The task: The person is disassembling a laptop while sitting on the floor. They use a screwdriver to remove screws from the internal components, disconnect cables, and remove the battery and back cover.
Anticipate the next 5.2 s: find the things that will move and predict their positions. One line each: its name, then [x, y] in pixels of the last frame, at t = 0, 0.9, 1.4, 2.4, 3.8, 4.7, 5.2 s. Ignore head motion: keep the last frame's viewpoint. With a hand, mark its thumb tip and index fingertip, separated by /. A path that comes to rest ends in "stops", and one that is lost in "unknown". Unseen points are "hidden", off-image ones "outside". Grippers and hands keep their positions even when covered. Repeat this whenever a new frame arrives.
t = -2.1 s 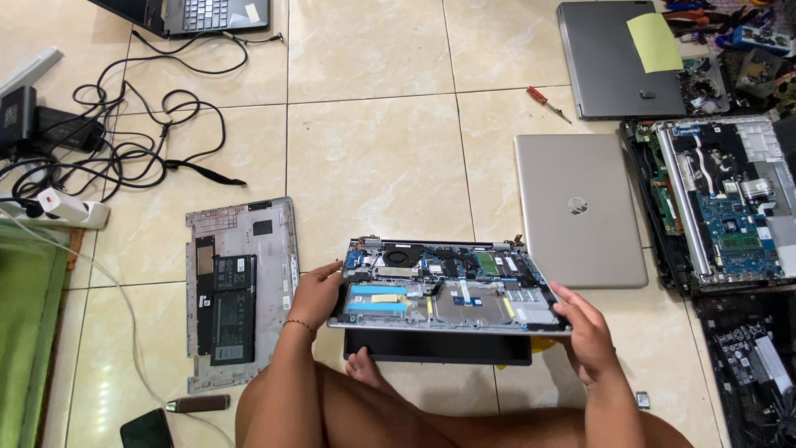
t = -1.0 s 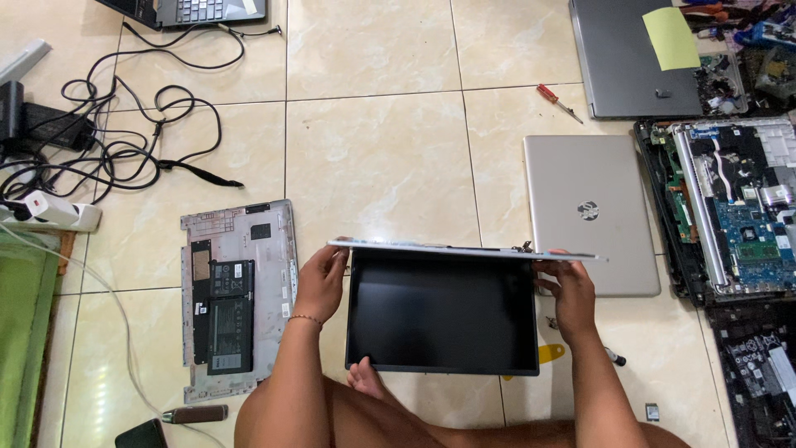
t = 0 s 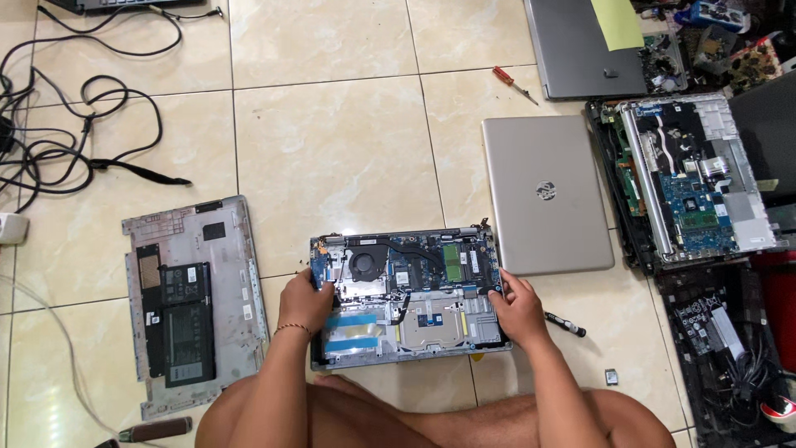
left hand: [334, 286]/[316, 274] [443, 249]/[446, 246] [448, 245]/[451, 241] [451, 245]/[450, 247] [455, 244]/[453, 243] [450, 250]/[451, 244] [453, 253]/[452, 250]
right hand: [491, 297]/[501, 273] [465, 239]/[460, 237] [471, 241]/[469, 243] [473, 241]/[471, 239] [468, 249]/[467, 244] [464, 244]/[461, 242] [464, 242]/[464, 242]

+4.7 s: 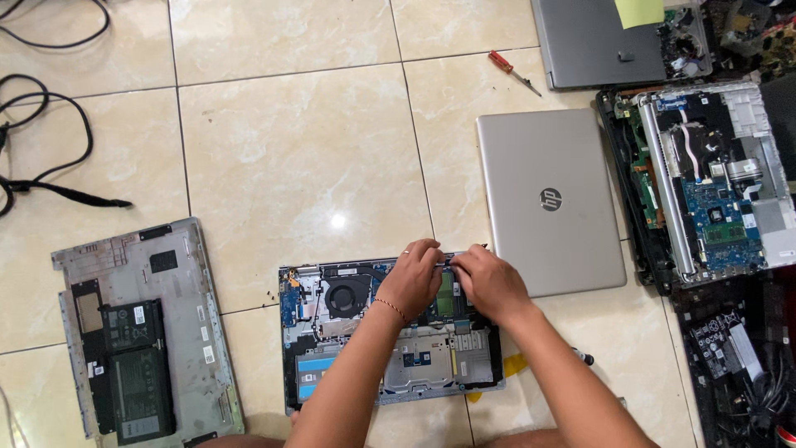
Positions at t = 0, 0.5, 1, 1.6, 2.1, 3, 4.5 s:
right hand: [456, 267]/[453, 264] [456, 264]/[456, 262] [458, 265]/[455, 260] [475, 280]/[475, 267] [484, 273]/[481, 260] [467, 277]/[472, 264] [460, 259]/[461, 259]

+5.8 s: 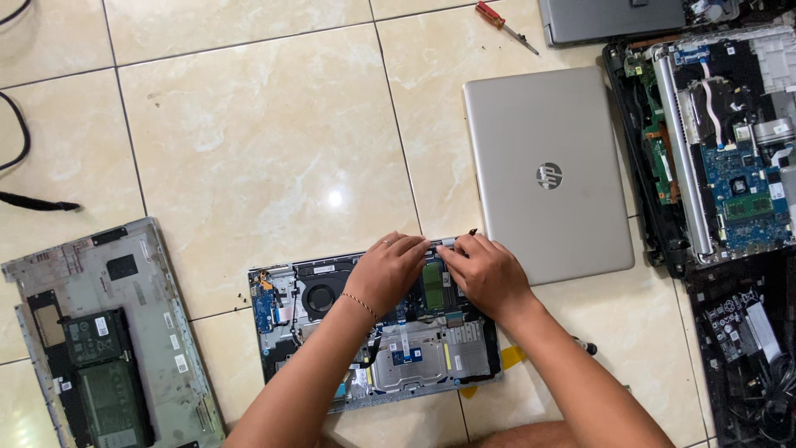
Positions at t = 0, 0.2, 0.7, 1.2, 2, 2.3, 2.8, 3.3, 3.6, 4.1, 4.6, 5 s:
left hand: [424, 261]/[428, 251] [425, 264]/[430, 248] [418, 264]/[420, 247] [417, 266]/[420, 258] stops
right hand: [447, 257]/[445, 253] [445, 258]/[444, 252] [494, 249]/[492, 247] [514, 243]/[510, 244] [487, 262]/[487, 246] [473, 276]/[455, 264] [488, 261]/[479, 250] [482, 260]/[475, 252] [473, 262]/[466, 253] [492, 249]/[488, 241] [436, 268]/[433, 249] [432, 260]/[436, 258]

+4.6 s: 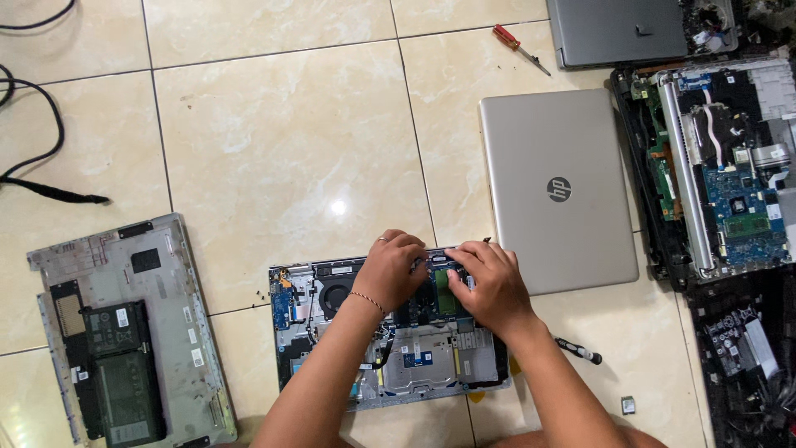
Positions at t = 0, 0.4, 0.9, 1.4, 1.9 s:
left hand: [424, 264]/[425, 259] [429, 264]/[429, 260] [436, 264]/[436, 261] [437, 257]/[434, 251] [437, 259]/[438, 247]
right hand: [451, 271]/[448, 253] [446, 264]/[449, 263] [451, 265]/[449, 263] [448, 259]/[448, 256] [461, 237]/[460, 236]

